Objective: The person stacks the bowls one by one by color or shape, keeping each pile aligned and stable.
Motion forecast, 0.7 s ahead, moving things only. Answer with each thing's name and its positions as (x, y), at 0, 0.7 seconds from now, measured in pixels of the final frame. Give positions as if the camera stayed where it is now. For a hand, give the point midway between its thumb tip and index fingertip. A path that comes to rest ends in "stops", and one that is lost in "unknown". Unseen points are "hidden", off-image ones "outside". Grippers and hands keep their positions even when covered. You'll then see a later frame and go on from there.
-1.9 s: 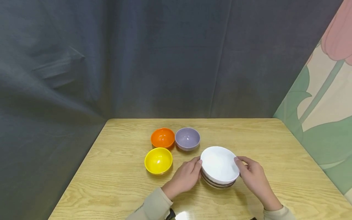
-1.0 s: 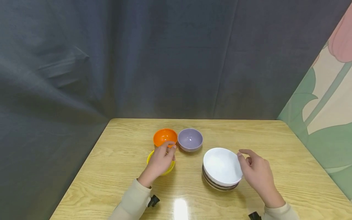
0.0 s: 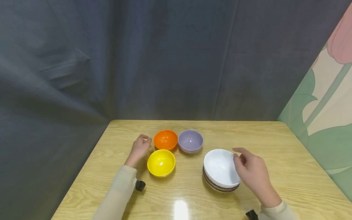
right hand: (238, 153) (230, 151)

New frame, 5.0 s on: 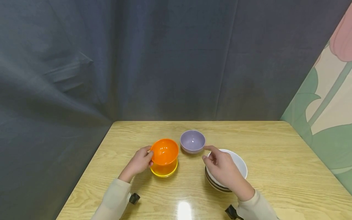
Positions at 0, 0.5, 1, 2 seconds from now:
orange bowl: (164, 152) (164, 153) (162, 154) (164, 159)
left hand: (159, 151) (158, 152) (156, 153) (157, 158)
right hand: (207, 153) (202, 155) (193, 158) (182, 166)

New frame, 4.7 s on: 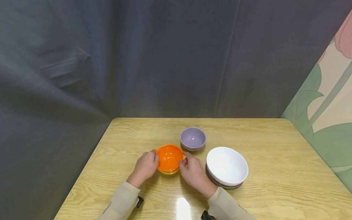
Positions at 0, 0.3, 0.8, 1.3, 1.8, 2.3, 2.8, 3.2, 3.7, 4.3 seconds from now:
left hand: (161, 158) (162, 152) (161, 151) (161, 151) (161, 151) (162, 153) (163, 156) (163, 159) (163, 157) (181, 140)

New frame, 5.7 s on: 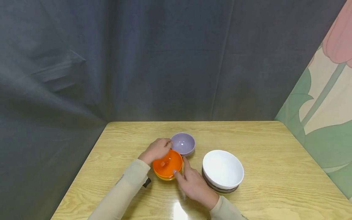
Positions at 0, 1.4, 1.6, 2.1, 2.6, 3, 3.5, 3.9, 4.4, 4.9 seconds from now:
purple bowl: (183, 144) (164, 141) (162, 141) (155, 144) (154, 145) (153, 145) (152, 146) (152, 147) stops
left hand: (176, 142) (157, 141) (154, 140) (148, 144) (147, 145) (146, 145) (145, 146) (144, 146) (143, 146) (142, 145)

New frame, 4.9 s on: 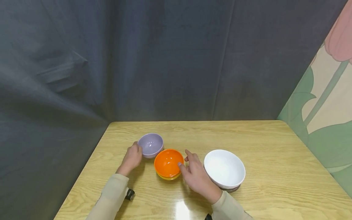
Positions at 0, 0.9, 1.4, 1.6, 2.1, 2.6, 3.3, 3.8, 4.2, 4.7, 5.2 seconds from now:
purple bowl: (151, 145) (150, 143) (149, 143) (150, 143) (151, 143) (152, 144) (157, 148) (162, 152) (164, 154) (166, 156) (167, 158)
left hand: (143, 145) (142, 143) (141, 141) (141, 141) (143, 141) (144, 142) (149, 144) (154, 148) (157, 150) (159, 152) (160, 153)

